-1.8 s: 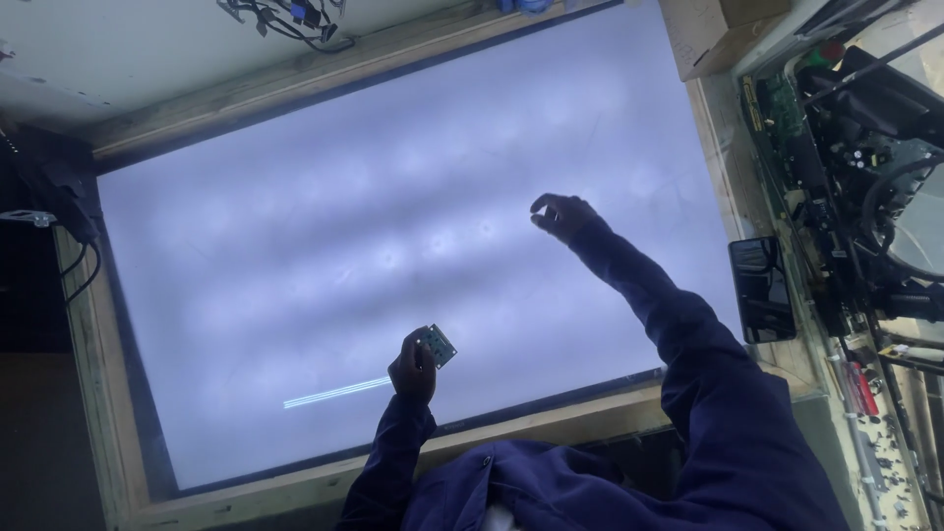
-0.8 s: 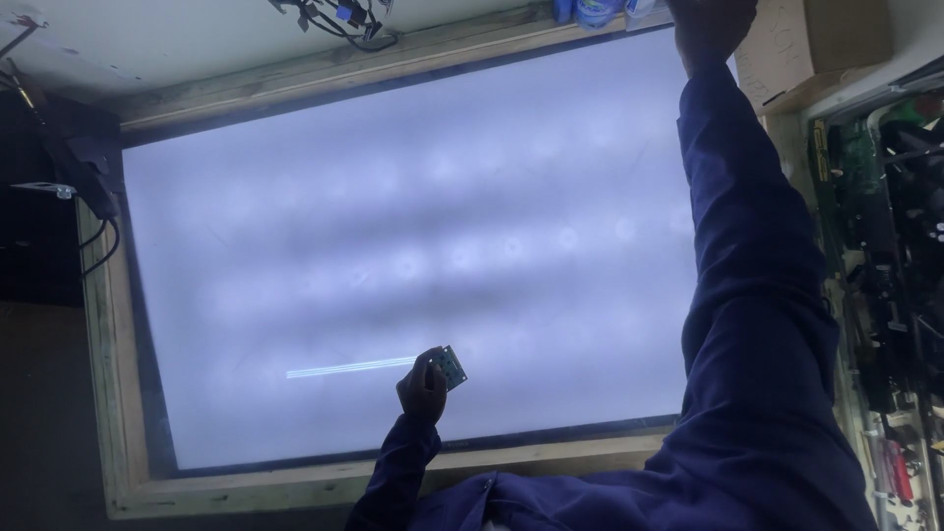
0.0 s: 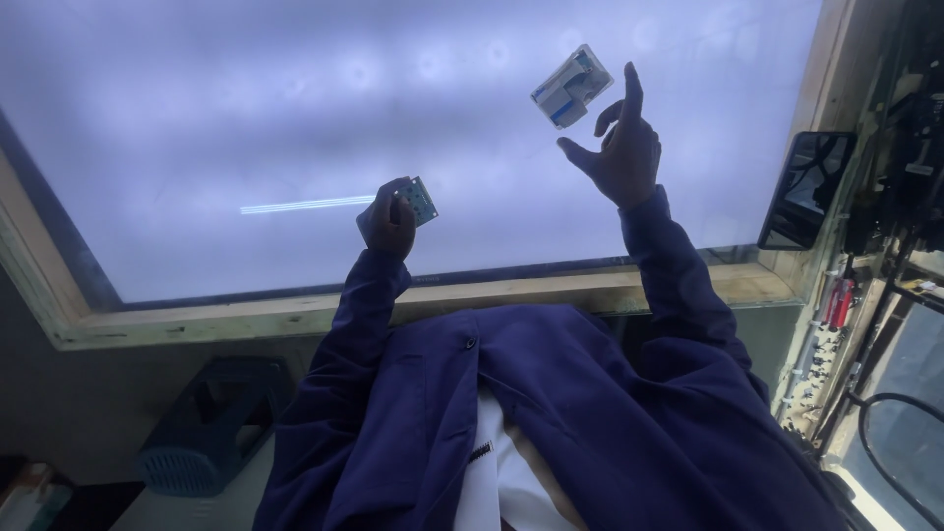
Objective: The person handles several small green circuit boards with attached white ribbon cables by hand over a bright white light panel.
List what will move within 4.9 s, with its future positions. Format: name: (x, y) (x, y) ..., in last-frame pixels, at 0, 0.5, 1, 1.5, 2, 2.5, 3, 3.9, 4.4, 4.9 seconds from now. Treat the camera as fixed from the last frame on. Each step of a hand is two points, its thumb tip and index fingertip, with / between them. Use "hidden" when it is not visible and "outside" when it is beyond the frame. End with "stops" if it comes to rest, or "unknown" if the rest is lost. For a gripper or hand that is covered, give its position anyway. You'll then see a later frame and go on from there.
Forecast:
square green circuit board: (416, 202) (415, 204) (416, 204) (415, 206) (415, 210) (413, 211) (411, 212) (403, 220) (342, 356) (357, 400)
narrow green circuit board: hidden hidden (589, 82) (588, 89) (511, 209) stops
white ribbon cable with blue ends: hidden hidden hidden (566, 114) (566, 114) (568, 117) (594, 123) (527, 245) (470, 343) (444, 432)
left hand: (397, 199)/(405, 184) (396, 202)/(405, 186) (395, 202)/(405, 186) (396, 200)/(404, 187) (400, 202)/(406, 189) (398, 203)/(406, 193) (396, 202)/(404, 192) (388, 207)/(394, 196) (317, 358)/(316, 318) (330, 401)/(331, 366)
right hand: (560, 142)/(627, 70) (591, 69)/(593, 73) (616, 68)/(614, 75) (607, 104)/(613, 111) (550, 174)/(551, 168) (586, 117)/(593, 122) (605, 132)/(608, 141) (540, 248)/(542, 248) (464, 363)/(482, 349) (430, 447)/(448, 454)

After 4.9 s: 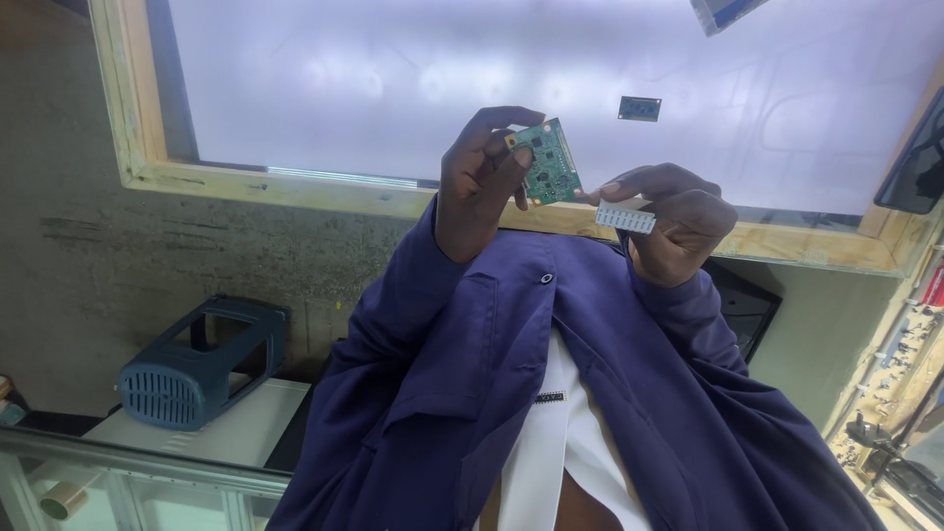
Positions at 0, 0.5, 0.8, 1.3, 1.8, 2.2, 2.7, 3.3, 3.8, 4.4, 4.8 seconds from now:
square green circuit board: (544, 162) (526, 180) (508, 183) (501, 201) (481, 198) (481, 207) (462, 196) (480, 177) (439, 201) (439, 215) (438, 221)
white ribbon cable with blue ends: (625, 218) (618, 210) (586, 224) (538, 236) (533, 226) (532, 225) (523, 223) (531, 217) (531, 214) (548, 229) (525, 237)
left hand: (517, 155)/(527, 117) (481, 187)/(480, 164) (471, 190)/(475, 160) (511, 251)/(506, 224) (488, 228)/(488, 221) (494, 224)/(495, 221) (472, 210)/(476, 204) (468, 205)/(443, 168) (454, 212)/(437, 149) (453, 231)/(442, 170) (452, 239)/(446, 181)
right hand: (624, 215)/(639, 228) (617, 219)/(624, 213) (592, 251)/(584, 229) (510, 256)/(542, 246) (507, 258)/(538, 186) (491, 241)/(531, 191) (510, 215)/(522, 208) (508, 201)/(525, 194) (513, 206)/(517, 199) (507, 234)/(507, 236) (496, 250)/(511, 261)

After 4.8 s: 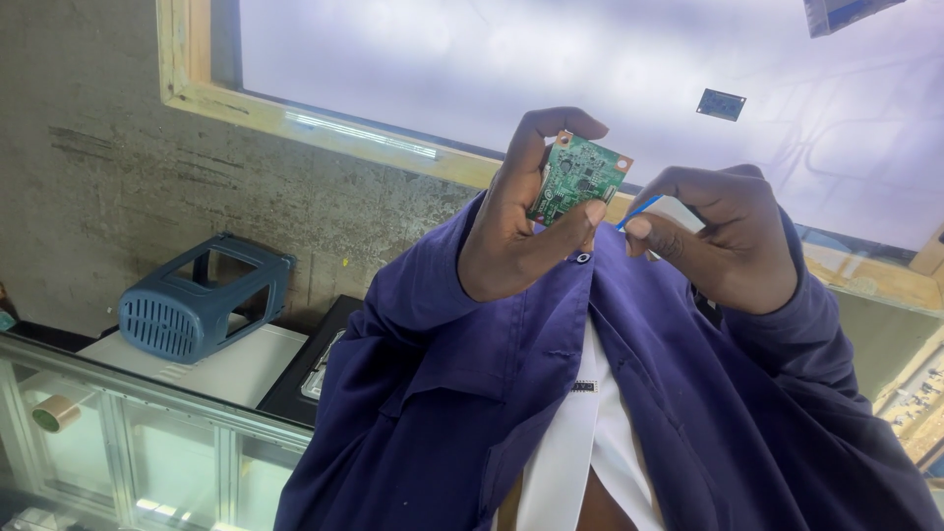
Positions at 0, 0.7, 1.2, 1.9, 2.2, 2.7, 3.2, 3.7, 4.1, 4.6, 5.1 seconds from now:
square green circuit board: (580, 181) (581, 177) (594, 197) stops
white ribbon cable with blue ends: (645, 215) (650, 233) (667, 243) (662, 234) stops
left hand: (595, 203)/(598, 138) (616, 213)/(594, 137) (614, 225)/(614, 160) (608, 213)/(613, 156) stops
right hand: (625, 223)/(627, 238) (632, 224)/(636, 236) (640, 226)/(664, 253) (635, 220)/(670, 252) (633, 218)/(664, 250) stops

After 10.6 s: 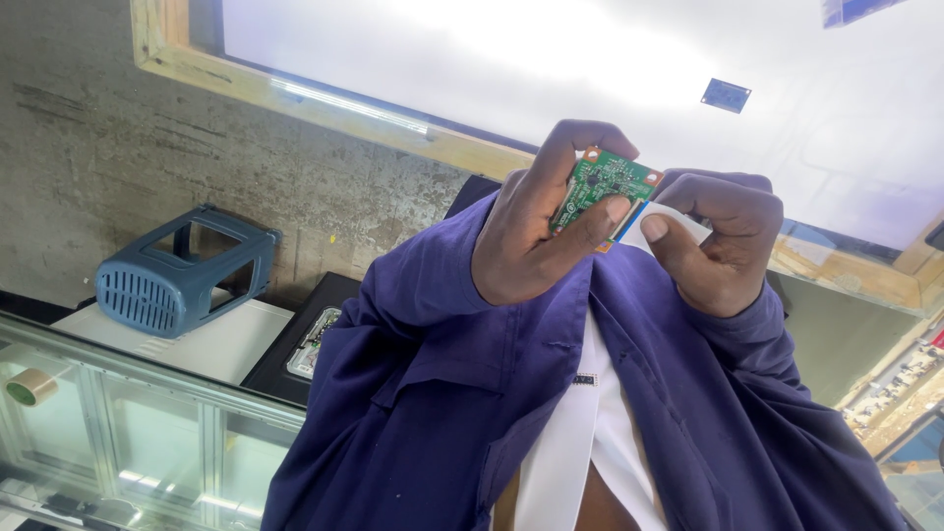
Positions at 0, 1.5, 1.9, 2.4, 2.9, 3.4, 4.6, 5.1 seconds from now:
square green circuit board: (605, 198) (570, 190) (577, 191) (563, 122) (591, 120) stops
white ribbon cable with blue ends: (664, 227) (662, 205) (654, 205) (595, 120) (623, 123) stops
white ribbon cable with blue ends: hidden hidden hidden hidden hidden outside (682, 154) (696, 156)
left hand: (619, 202)/(630, 158) (593, 197)/(583, 148) (587, 193)/(594, 154) (559, 126)/(552, 98) (574, 113)/(567, 85) (595, 102)/(592, 79) (654, 163)/(650, 124) (631, 161)/(636, 141)
right hand: (642, 213)/(648, 233) (685, 205)/(690, 227) (673, 206)/(675, 218) (610, 127)/(609, 132) (804, 31)/(814, 23) outside (694, 142)/(680, 135) (725, 111)/(744, 93)

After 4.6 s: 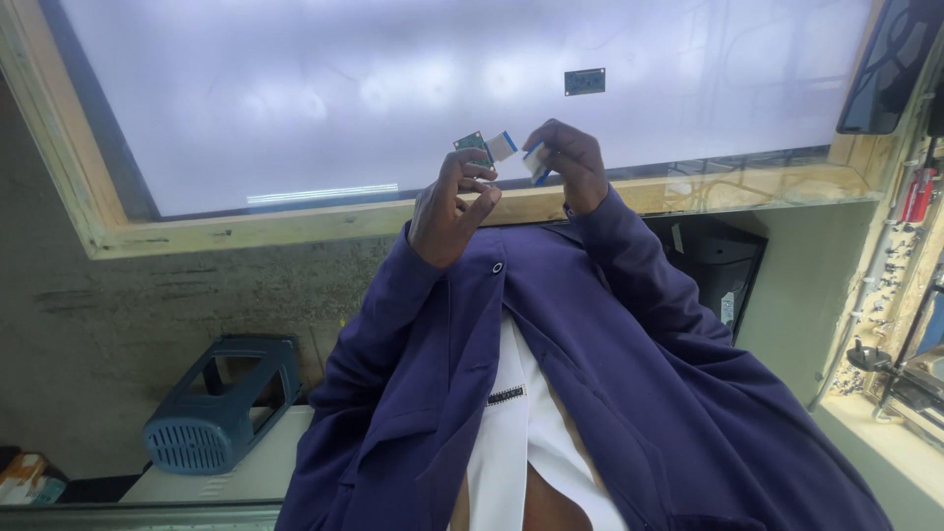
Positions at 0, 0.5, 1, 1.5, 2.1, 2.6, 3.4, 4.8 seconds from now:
narrow green circuit board: (584, 81) (583, 89) (570, 95) (494, 143) (414, 274) (407, 291) (411, 294) (371, 295)
white ribbon cable with blue ends: (538, 164) (541, 165) (545, 168) (549, 170) (495, 291) (480, 294) (483, 295) (464, 332)
left hand: (497, 191)/(484, 157) (487, 192)/(488, 171) (489, 191)/(490, 171) (472, 177)/(483, 153) (362, 320)/(428, 316) (354, 340)/(426, 326) (356, 342)/(426, 324) (321, 319)/(414, 296)
right hand: (541, 150)/(529, 148) (585, 99)/(593, 78) (555, 107)/(588, 97) (493, 163)/(518, 134) (442, 294)/(443, 254) (430, 296)/(440, 264) (433, 285)/(437, 264) (457, 360)/(444, 292)

